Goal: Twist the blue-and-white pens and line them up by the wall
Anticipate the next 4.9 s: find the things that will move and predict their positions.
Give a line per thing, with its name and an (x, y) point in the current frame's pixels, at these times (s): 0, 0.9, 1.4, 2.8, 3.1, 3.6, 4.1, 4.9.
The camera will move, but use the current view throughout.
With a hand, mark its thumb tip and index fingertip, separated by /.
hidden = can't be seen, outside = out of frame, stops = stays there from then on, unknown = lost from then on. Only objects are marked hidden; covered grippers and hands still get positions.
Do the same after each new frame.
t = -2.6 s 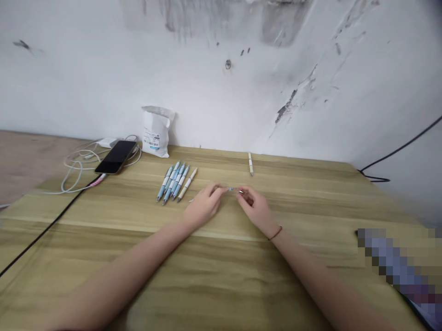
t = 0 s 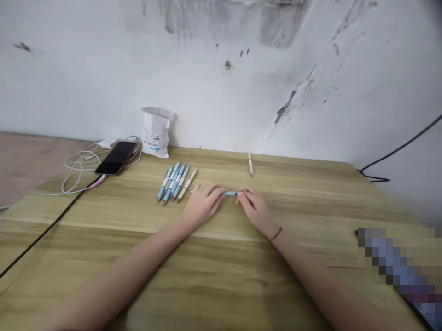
teal-and-white pen: (217, 194) (231, 188) (229, 189) (255, 162) stops
cream-and-white pen: (188, 185) (188, 185) (188, 185) (188, 185) (188, 185) (188, 185) (188, 185) (213, 202)
left hand: (223, 197)/(227, 191) (215, 187)/(219, 187) (214, 187)/(216, 184) (253, 173)/(254, 167) (253, 174)/(254, 168) (252, 174)/(253, 167) (214, 202)/(222, 191) (213, 207)/(219, 200)
right hand: (239, 195)/(237, 203) (252, 191)/(248, 193) (252, 191)/(249, 198) (257, 174)/(258, 177) (256, 173)/(258, 176) (256, 174)/(257, 176) (252, 178)/(253, 186) (223, 201)/(219, 195)

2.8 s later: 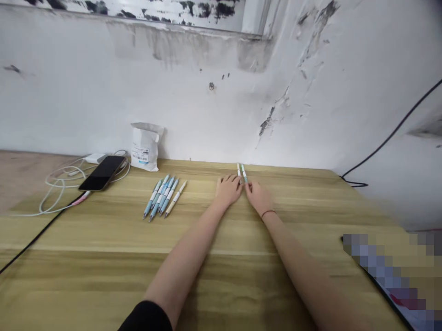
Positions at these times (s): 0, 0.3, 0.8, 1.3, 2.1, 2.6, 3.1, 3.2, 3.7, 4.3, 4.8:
cream-and-white pen: (176, 198) (176, 198) (176, 198) (176, 198) (202, 216) (200, 216) (200, 215) (200, 214) (201, 214) (212, 205) (201, 195)
left hand: (243, 184)/(243, 178) (243, 185)/(243, 178) (241, 184)/(243, 178) (203, 216)/(211, 203) (202, 221)/(208, 213) outside/(299, 310) outside/(312, 312) (288, 330)/(302, 293) (276, 289)/(283, 268) (204, 206)/(209, 201) (210, 205)/(208, 195)
right hand: (246, 184)/(248, 188) (245, 184)/(248, 186) (246, 184)/(247, 186) (241, 189)/(243, 197) (212, 214)/(208, 207) (212, 212)/(211, 209) (212, 210)/(211, 208) (213, 210)/(211, 208) (213, 210)/(211, 207) (217, 209)/(214, 205) (217, 209)/(215, 214)

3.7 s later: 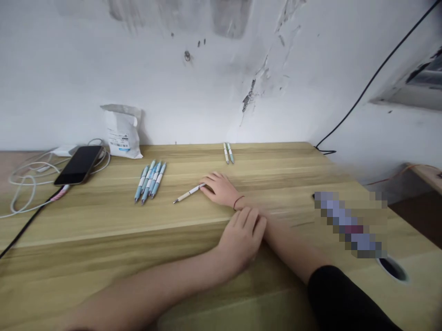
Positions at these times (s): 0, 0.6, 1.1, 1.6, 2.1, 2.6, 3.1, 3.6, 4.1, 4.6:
cream-and-white pen: (191, 192) (201, 184) (190, 176) (196, 177) (201, 182) (200, 183) (198, 185) (197, 186) stops
left hand: (260, 240)/(265, 224) (193, 185)/(197, 181) (198, 183)/(196, 174) (182, 179)/(191, 176) (192, 185)/(194, 183) (195, 188)/(198, 179) (194, 188)/(198, 184) (197, 189)/(202, 181) (195, 189)/(200, 181) (198, 189)/(200, 186)
right hand: (202, 188)/(200, 186) (205, 186)/(203, 183) (206, 186)/(204, 191) (213, 180)/(208, 179) (221, 177)/(214, 180) (213, 178)/(211, 178) (210, 182)/(209, 180) (210, 181)/(210, 184) (209, 183)/(209, 187) (209, 186)/(207, 184)

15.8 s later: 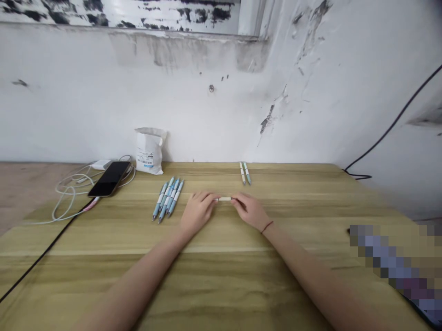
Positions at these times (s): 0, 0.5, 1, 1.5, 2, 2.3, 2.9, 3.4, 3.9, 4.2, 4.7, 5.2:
cream-and-white pen: (215, 200) (216, 200) (217, 199) (216, 199) (253, 169) (258, 173) (251, 171) stops
blue-and-white pen: (176, 197) (176, 197) (176, 197) (176, 197) (176, 197) (176, 197) (176, 197) (176, 197) (178, 192) (182, 193) (206, 199) (226, 195)
left hand: (216, 201)/(220, 198) (217, 202)/(221, 198) (218, 202)/(221, 198) (215, 201)/(219, 199) (223, 203)/(228, 194) (244, 190)/(245, 189) (251, 186)/(252, 178) (238, 191)/(241, 181) (188, 194)/(185, 194) (187, 196)/(188, 194) (207, 197)/(211, 186) (218, 193)/(213, 176)
right hand: (233, 200)/(229, 202) (233, 201)/(229, 200) (233, 200)/(230, 202) (234, 200)/(229, 201) (260, 182)/(258, 180) (263, 182)/(263, 187) (253, 179)/(255, 183) (254, 179)/(255, 181) (249, 190)/(246, 190) (240, 197)/(238, 199) (239, 197)/(237, 199) (230, 204)/(229, 204)

